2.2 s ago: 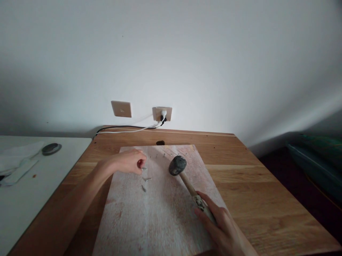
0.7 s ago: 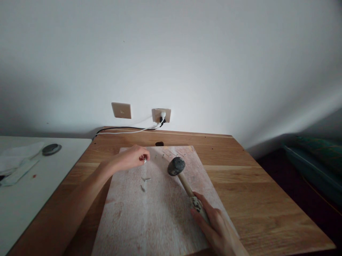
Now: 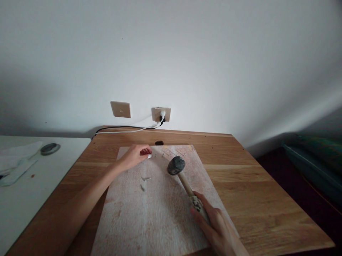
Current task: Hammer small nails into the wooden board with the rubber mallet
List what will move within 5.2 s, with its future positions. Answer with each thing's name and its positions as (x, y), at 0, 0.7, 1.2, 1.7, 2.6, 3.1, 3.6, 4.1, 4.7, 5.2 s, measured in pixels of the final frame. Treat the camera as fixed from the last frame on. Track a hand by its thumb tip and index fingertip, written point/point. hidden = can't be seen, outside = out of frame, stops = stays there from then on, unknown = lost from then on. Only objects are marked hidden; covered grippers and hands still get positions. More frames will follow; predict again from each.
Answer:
rubber mallet: (188, 188) (187, 188) (169, 166) (165, 168) (165, 169) (180, 184) (181, 187) (181, 186) (174, 183) (160, 168)
small metal nail: (145, 178) (145, 178) (145, 178) (145, 178) (145, 178) (144, 179) (140, 158) (142, 155) stops
left hand: (148, 155)/(151, 156) (148, 156)/(149, 156) (146, 158)/(152, 152) (144, 157)/(151, 149) (144, 157)/(151, 150) (143, 177)/(142, 172) (136, 161)/(139, 162) (138, 156)/(143, 159) (141, 156)/(147, 155) (138, 157)/(146, 148)
right hand: (195, 208)/(194, 194) (195, 207)/(193, 193) (171, 179)/(171, 170) (167, 180)/(167, 171) (166, 181)/(167, 172) (185, 202)/(185, 188) (188, 205)/(187, 191) (188, 206)/(187, 191) (180, 200)/(180, 186) (161, 179)/(162, 169)

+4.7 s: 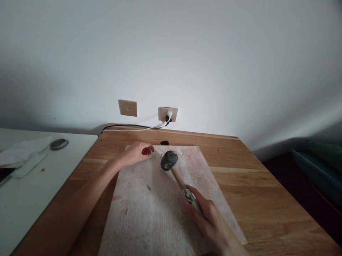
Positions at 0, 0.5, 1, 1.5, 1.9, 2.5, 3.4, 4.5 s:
rubber mallet: (181, 183) (168, 168) (167, 168) (169, 169) (182, 187) (182, 187) (175, 177) (161, 169)
small metal nail: (149, 187) (149, 187) (149, 187) (149, 187) (145, 172) (140, 153) (142, 154) hidden
left hand: (148, 155)/(153, 154) (145, 155)/(153, 147) (145, 156)/(151, 151) (145, 157)/(149, 149) (145, 188)/(154, 189) (140, 155)/(142, 154) (141, 156)/(143, 155) (137, 158)/(142, 152)
right hand: (188, 201)/(187, 187) (169, 179)/(169, 168) (169, 179)/(169, 168) (171, 182)/(171, 171) (190, 204)/(188, 190) (190, 205)/(188, 192) (177, 192)/(175, 180) (160, 179)/(160, 169)

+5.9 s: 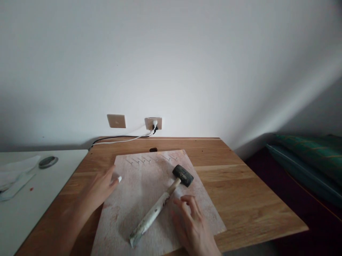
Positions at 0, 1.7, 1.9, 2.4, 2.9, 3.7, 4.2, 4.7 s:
pale wooden board: (154, 198) (233, 184) (233, 184) (233, 184) (233, 184) (233, 184) (224, 187) (175, 195)
left hand: (117, 177)/(117, 168) (165, 169)/(159, 176) (164, 169)/(160, 178) (163, 169)/(162, 177) (163, 173)/(161, 176) (183, 158)/(185, 153) (186, 157)/(188, 155) (142, 162)/(143, 163)
right hand: (176, 213)/(170, 203) (163, 212)/(158, 195) (166, 212)/(161, 200) (165, 211)/(161, 200) (166, 212)/(161, 199) (260, 192)/(258, 185) (267, 195)/(266, 193) (233, 215)/(227, 207)

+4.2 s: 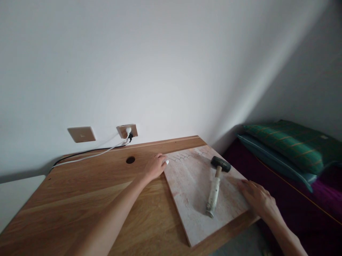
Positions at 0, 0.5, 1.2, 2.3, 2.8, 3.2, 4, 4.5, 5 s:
pale wooden board: (204, 186) (154, 208) (141, 214) (141, 214) (141, 214) (141, 214) (141, 214) (141, 214) (142, 218)
small metal nail: (175, 161) (175, 161) (109, 183) hidden hidden hidden hidden hidden hidden
small metal nail: hidden (172, 164) (162, 165) (154, 184) hidden hidden hidden hidden hidden
left hand: (166, 162)/(168, 158) (115, 178)/(118, 177) (108, 182)/(115, 185) (114, 180)/(122, 181) (118, 177)/(119, 180) (123, 178)/(126, 177) (126, 177)/(134, 174) (132, 169)/(132, 174) (97, 234)/(106, 223)
right hand: (241, 184)/(241, 182) (212, 214)/(208, 207) (160, 164)/(163, 162) (151, 169)/(154, 166) (148, 181)/(148, 183) (144, 170)/(150, 169) (135, 175)/(138, 173) (147, 176)/(144, 173) (189, 204)/(186, 195)

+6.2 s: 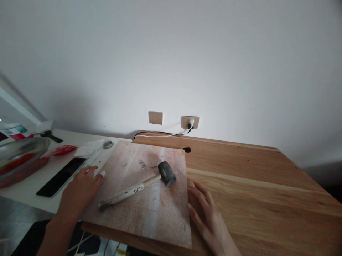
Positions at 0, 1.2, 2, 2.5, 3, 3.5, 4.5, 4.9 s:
rubber mallet: (144, 184) (144, 184) (238, 218) (297, 225) outside (259, 189) stops
pale wooden board: (146, 186) (199, 204) (199, 200) stops
small metal nail: hidden hidden hidden (193, 169) (214, 161) (225, 164) (228, 167) (228, 166)
left hand: (101, 176)/(100, 171) (156, 180)/(157, 177) (182, 176)/(187, 181) (190, 169)/(195, 172) (209, 162)/(211, 162) (221, 166)/(226, 167) (224, 168)/(228, 169) (222, 169)/(227, 168)
right hand: (191, 205)/(187, 190) (273, 231)/(271, 227) (243, 206)/(231, 205) unknown

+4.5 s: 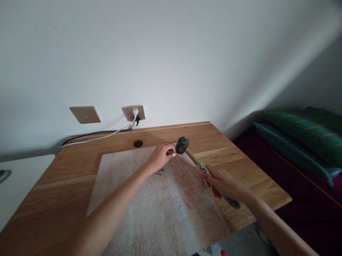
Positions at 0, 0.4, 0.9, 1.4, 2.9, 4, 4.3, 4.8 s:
left hand: (172, 155)/(175, 155) (171, 156)/(174, 154) (171, 156)/(175, 153) (170, 155)/(173, 148) (158, 172)/(167, 175) (162, 156)/(166, 157) stops
right hand: (199, 172)/(206, 179) (198, 172)/(204, 180) (197, 174)/(201, 179) (198, 176)/(201, 180) (201, 179)/(204, 186) stops

